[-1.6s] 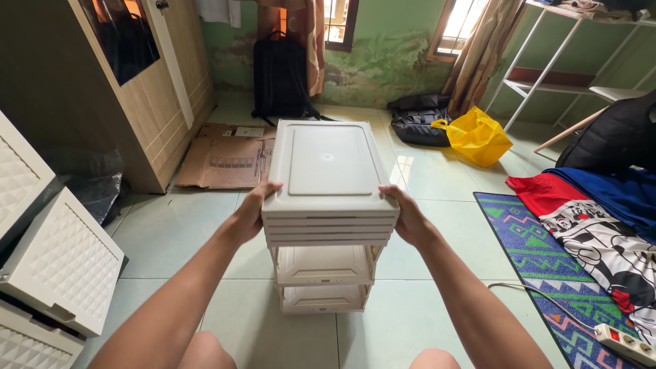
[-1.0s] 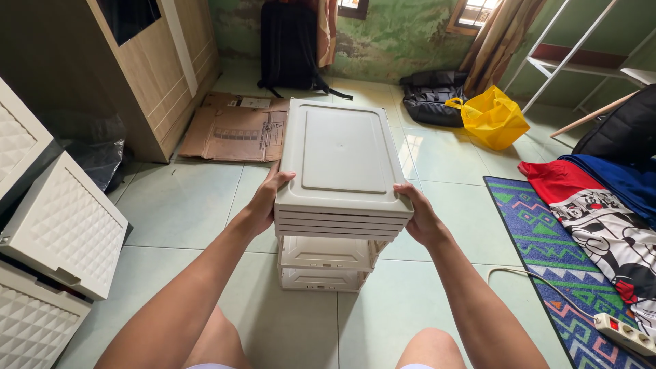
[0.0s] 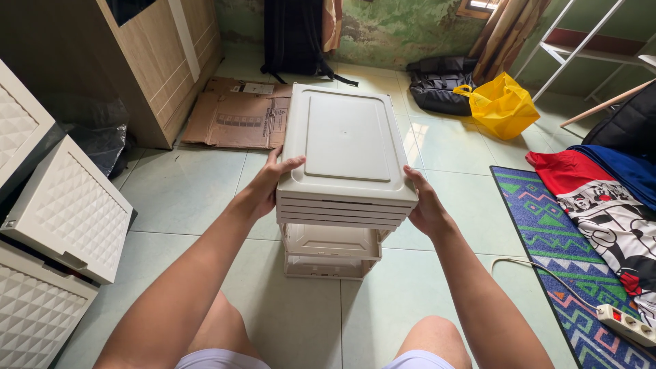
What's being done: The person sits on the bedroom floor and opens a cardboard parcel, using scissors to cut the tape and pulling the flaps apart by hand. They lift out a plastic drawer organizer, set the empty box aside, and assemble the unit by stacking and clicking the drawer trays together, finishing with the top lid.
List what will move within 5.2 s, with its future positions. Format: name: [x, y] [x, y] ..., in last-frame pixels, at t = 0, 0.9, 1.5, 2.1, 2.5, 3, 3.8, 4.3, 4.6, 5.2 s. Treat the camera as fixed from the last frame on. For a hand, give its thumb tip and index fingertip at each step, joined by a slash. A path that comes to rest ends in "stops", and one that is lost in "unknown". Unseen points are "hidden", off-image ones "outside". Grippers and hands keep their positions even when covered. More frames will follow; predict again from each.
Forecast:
white plastic folding drawer organizer: [342, 180] [334, 184] [334, 185] [340, 183] [354, 183] [384, 190] [408, 161] [391, 164] [386, 171] [369, 181]
left hand: [301, 162]/[287, 147] [285, 165]/[281, 148] [287, 166]/[284, 150] [291, 164]/[286, 149] [311, 177]/[296, 159] [279, 136]/[271, 132] [383, 199]/[346, 176] [336, 209]/[320, 206] [298, 180]/[327, 186] [304, 188]/[326, 185]
right hand: [409, 167]/[387, 171] [345, 265]/[345, 255] [364, 254]/[347, 252] [367, 268]/[377, 268] [377, 197]/[389, 205] [476, 195]/[452, 190] [481, 121]/[470, 135] [431, 104]/[431, 114] [464, 97]/[475, 82] [437, 164]/[435, 157]

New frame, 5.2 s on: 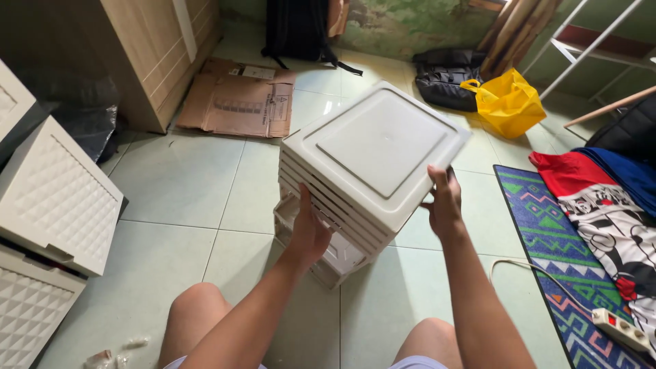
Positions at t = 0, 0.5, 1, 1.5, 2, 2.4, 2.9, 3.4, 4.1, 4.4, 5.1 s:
white plastic folding drawer organizer: [364, 182] [356, 171] [361, 169] [354, 161] [353, 160] [357, 162] [358, 162] [368, 166] [366, 166] [369, 166] [371, 163]
left hand: [299, 187]/[322, 183] [321, 201]/[311, 193] [311, 227]/[282, 190] [286, 204]/[292, 178] [287, 205]/[288, 175] [291, 206]/[291, 174] [289, 209]/[291, 177] [299, 212]/[296, 178] [301, 207]/[298, 174] [304, 205]/[302, 169] [322, 204]/[362, 179]
right hand: [432, 169]/[431, 160] [421, 136]/[410, 139] [418, 228]/[412, 196] [376, 215]/[392, 191] [371, 229]/[392, 206] [387, 233]/[391, 220] [398, 226]/[395, 215] [400, 232]/[399, 221] [393, 230]/[396, 216] [394, 236]/[401, 215] [405, 226]/[402, 213]

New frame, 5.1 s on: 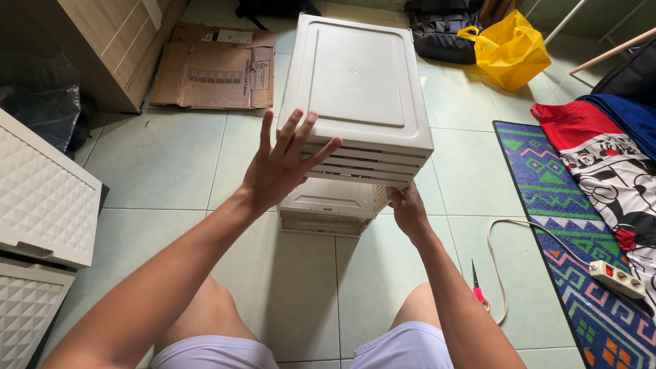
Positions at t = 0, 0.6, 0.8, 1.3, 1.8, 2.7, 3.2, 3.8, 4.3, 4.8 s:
white plastic folding drawer organizer: [351, 125] [350, 122] [352, 121] [350, 113] [357, 108] [359, 107] [360, 110] [362, 112] [366, 113] [370, 112]
left hand: [303, 172]/[338, 141] [297, 154]/[337, 134] [295, 150]/[337, 131] [302, 150]/[339, 104] [306, 128]/[348, 82] [309, 128]/[350, 85] [313, 134]/[353, 92] [314, 144]/[353, 108] [321, 130]/[358, 113] [330, 133]/[361, 118]
right hand: [391, 188]/[388, 175] [347, 234]/[347, 229] [349, 232]/[351, 229] [345, 228]/[367, 210] [353, 219]/[369, 206] [333, 195]/[331, 199] [335, 196]/[334, 197] [337, 200]/[333, 201] [338, 200]/[337, 202] [341, 198]/[341, 201]

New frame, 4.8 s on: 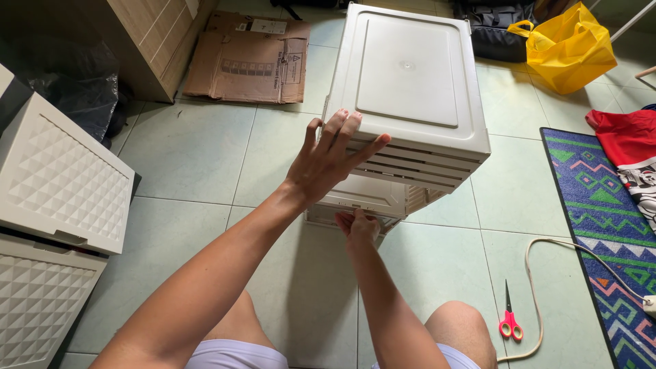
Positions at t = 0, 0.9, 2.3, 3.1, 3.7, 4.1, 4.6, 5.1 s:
white plastic folding drawer organizer: [398, 123] [390, 123] [380, 123] [360, 128] [360, 126] [358, 128] [357, 133] [351, 140]
left hand: [351, 146]/[386, 136] [339, 145]/[378, 132] [318, 156]/[357, 132] [310, 179]/[321, 136] [308, 183]/[281, 138] [300, 197]/[298, 190] [294, 180]/[276, 174] [289, 113]/[297, 99]
right hand: [359, 208]/[359, 212] [352, 212]/[352, 211] [390, 222]/[385, 225] [385, 196]/[447, 134] [381, 201]/[418, 167] [403, 189]/[426, 162] [390, 196]/[448, 159] [429, 142]/[426, 121]

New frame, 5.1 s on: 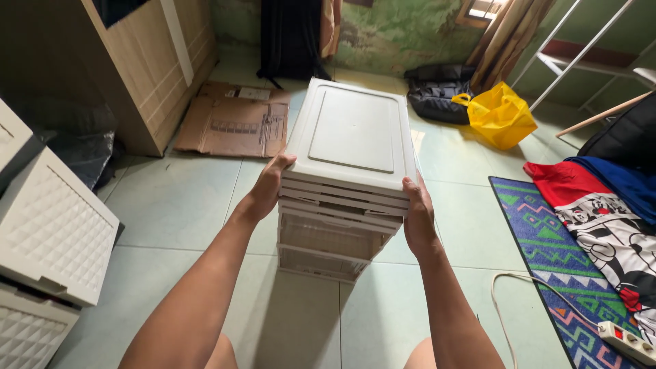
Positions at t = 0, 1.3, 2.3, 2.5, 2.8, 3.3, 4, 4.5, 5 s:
white plastic folding drawer organizer: [343, 179] [350, 165] [364, 126] [363, 125] [361, 123] [356, 134] stops
left hand: [291, 157]/[295, 147] [304, 57]/[309, 69] outside outside outside outside outside outside outside
right hand: [409, 179]/[404, 164] [456, 97]/[444, 102] [512, 2]/[480, 23] outside/[482, 20] outside/[482, 12] outside/[482, 9] outside outside outside

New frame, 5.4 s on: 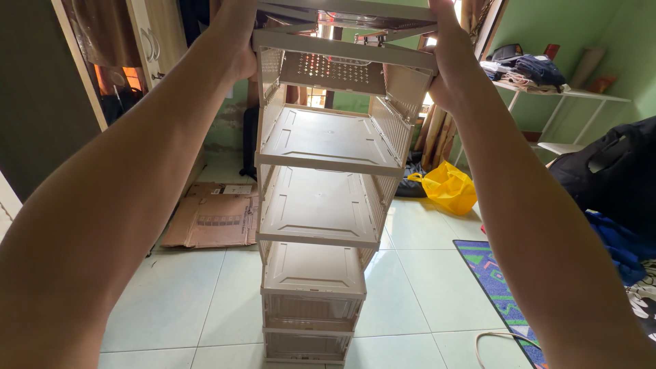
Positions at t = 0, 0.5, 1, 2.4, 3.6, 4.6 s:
white plastic folding drawer organizer: [326, 182] [333, 195] [337, 213] [334, 184] [338, 133] [338, 149]
left hand: outside outside/[304, 18] [298, 48]/[290, 48] [291, 46]/[305, 53] [295, 47]/[300, 56] [308, 47]/[312, 57]
right hand: outside/[408, 5] [430, 22]/[409, 40] [424, 65]/[406, 72] [417, 65]/[396, 72] [405, 58]/[394, 67] [404, 64]/[393, 77]

